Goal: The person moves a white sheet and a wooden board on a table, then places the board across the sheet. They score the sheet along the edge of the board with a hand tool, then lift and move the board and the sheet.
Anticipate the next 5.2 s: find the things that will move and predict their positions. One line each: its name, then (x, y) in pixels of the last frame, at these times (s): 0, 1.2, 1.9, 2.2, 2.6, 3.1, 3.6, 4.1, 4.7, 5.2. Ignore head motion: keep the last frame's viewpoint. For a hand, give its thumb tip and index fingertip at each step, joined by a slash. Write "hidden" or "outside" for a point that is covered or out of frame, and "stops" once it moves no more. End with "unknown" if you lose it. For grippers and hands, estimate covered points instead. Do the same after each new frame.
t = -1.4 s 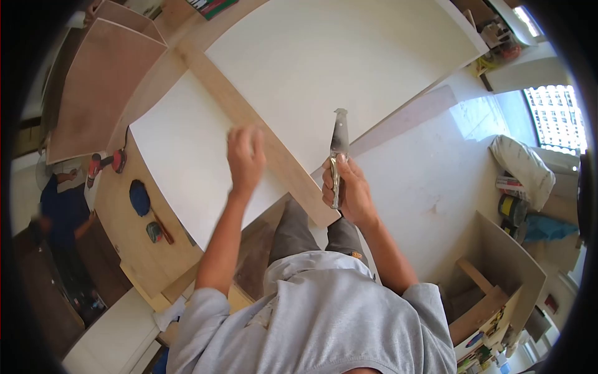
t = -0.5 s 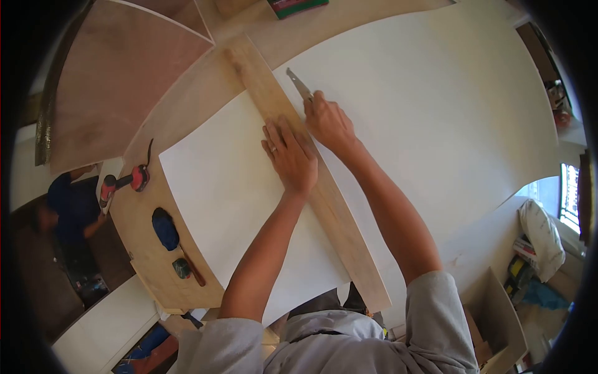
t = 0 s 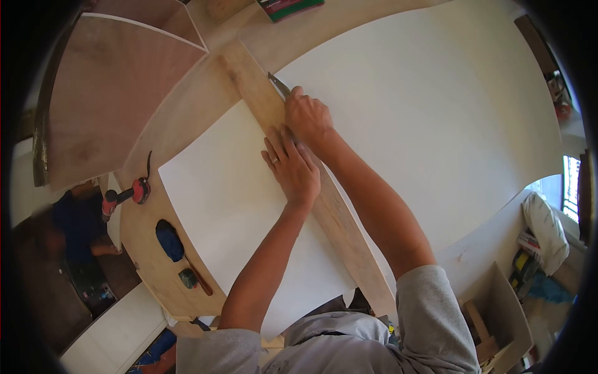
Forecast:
metal scoring knife: (288, 93) (291, 104) (293, 95) (287, 94) (285, 94) (284, 94) (290, 103) (329, 165) (309, 112) (286, 94)
right hand: (293, 104)/(299, 105) (298, 122)/(305, 120) (295, 104)/(303, 108) (291, 106)/(297, 106) (291, 109)/(297, 109) (290, 111)/(296, 109) (296, 123)/(304, 119) (339, 178)/(344, 181) (309, 123)/(319, 125) (290, 106)/(297, 106)

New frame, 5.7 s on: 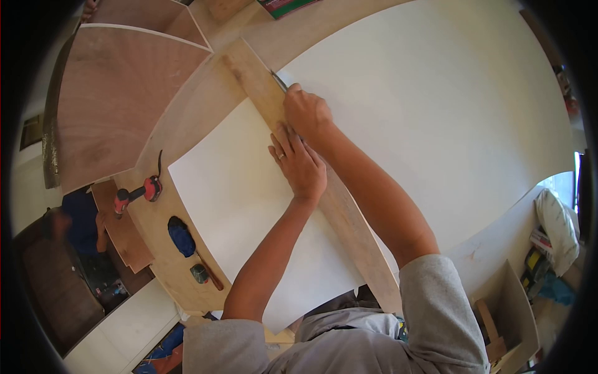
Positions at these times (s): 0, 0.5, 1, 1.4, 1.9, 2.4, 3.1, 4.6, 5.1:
metal scoring knife: (288, 91) (298, 104) (355, 194) (357, 198) (328, 148) (376, 225) (343, 171) (387, 256) (365, 210)
left hand: (309, 140)/(291, 124) (316, 141)/(290, 123) (307, 141)/(291, 124) (306, 140)/(290, 123) (311, 140)/(289, 123) (307, 141)/(293, 125) (349, 196)/(327, 181) (339, 193)/(324, 177) (339, 195)/(324, 176)
right hand: (294, 107)/(299, 104) (301, 122)/(310, 119) (365, 209)/(368, 211) (363, 210)/(368, 212) (337, 161)/(342, 162) (377, 234)/(385, 236) (346, 184)/(354, 189) (393, 266)/(397, 267) (372, 224)/(375, 223)

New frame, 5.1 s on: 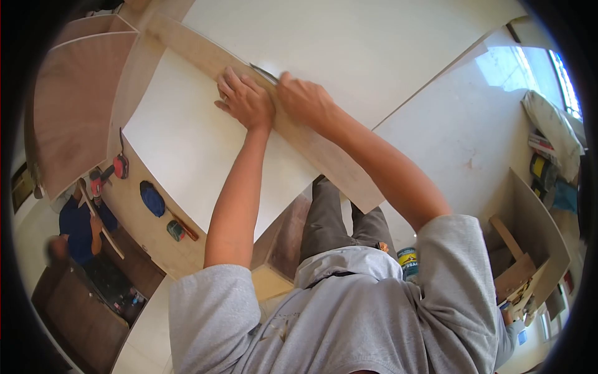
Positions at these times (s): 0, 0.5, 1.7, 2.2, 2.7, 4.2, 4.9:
metal scoring knife: (277, 81) (360, 160) (405, 195) (381, 183) (370, 163) (389, 174) (374, 168)
right hand: (292, 94)/(295, 93) (373, 170)/(378, 170) (402, 199)/(409, 198) (386, 190)/(392, 186) (377, 171)/(382, 169) (398, 182)/(394, 168) (385, 179)/(380, 164)

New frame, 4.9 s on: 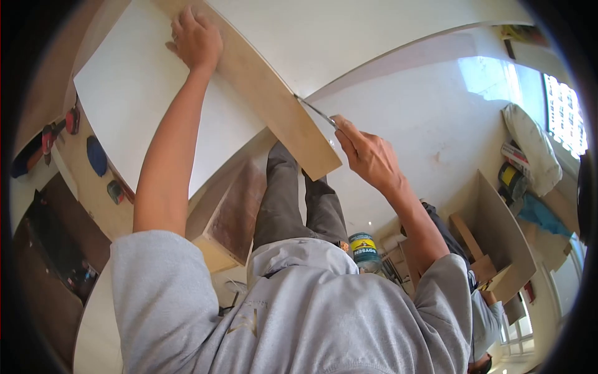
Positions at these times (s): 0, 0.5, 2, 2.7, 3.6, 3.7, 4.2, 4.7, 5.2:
metal scoring knife: (330, 122) (369, 136) (320, 116) (321, 120) (365, 126) (363, 130) (250, 56) (85, 175) (125, 148)
left hand: (197, 15)/(183, 10) (200, 14)/(189, 7) (199, 15)/(189, 6) (199, 13)/(185, 7) (207, 16)/(190, 10) (202, 17)/(187, 10) (195, 17)/(178, 11) (199, 89)/(195, 72) (224, 210)/(232, 203)
right hand: (342, 137)/(337, 117) (371, 156)/(371, 137) (324, 125)/(333, 128) (326, 129)/(337, 132) (369, 143)/(371, 143) (359, 137)/(362, 148) (251, 68)/(261, 68) (86, 183)/(92, 173) (125, 156)/(127, 151)

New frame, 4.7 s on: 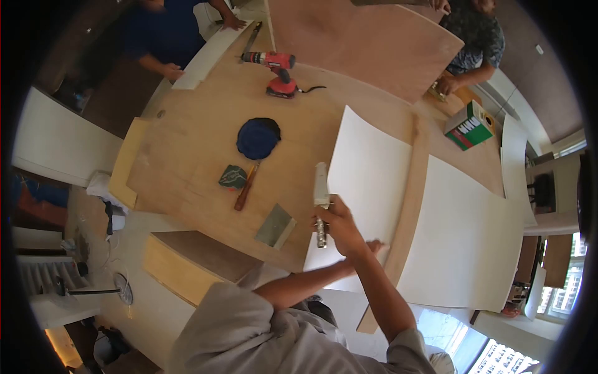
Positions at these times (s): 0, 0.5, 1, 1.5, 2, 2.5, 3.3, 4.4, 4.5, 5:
metal scoring knife: (321, 202) (294, 190) (281, 192) stops
long wooden board: (411, 206) (411, 206) (411, 206) (411, 206) (406, 223) (417, 224) (391, 199) (413, 146) (416, 146) (457, 154)
large white sheet: (435, 220) (435, 220) (435, 220) (435, 220) (435, 220) (435, 220) (436, 232) (427, 218) (427, 219) (428, 227)
left hand: (381, 258)/(385, 246) (348, 319)/(343, 317) (334, 323)/(320, 331) (347, 327)/(332, 336) (345, 266)/(347, 254) (312, 243)/(320, 223) (321, 242)/(324, 212) (330, 228)/(308, 209) (328, 228)/(306, 209) (326, 228)/(317, 219)
right hand: (317, 207)/(318, 204) (287, 192)/(289, 189) (347, 230)/(345, 222) (374, 313)/(400, 302) (367, 314)/(389, 304) (377, 317)/(397, 317) (404, 311)/(427, 297) (487, 198)/(489, 178) (487, 197)/(491, 177) (524, 210)/(535, 192)

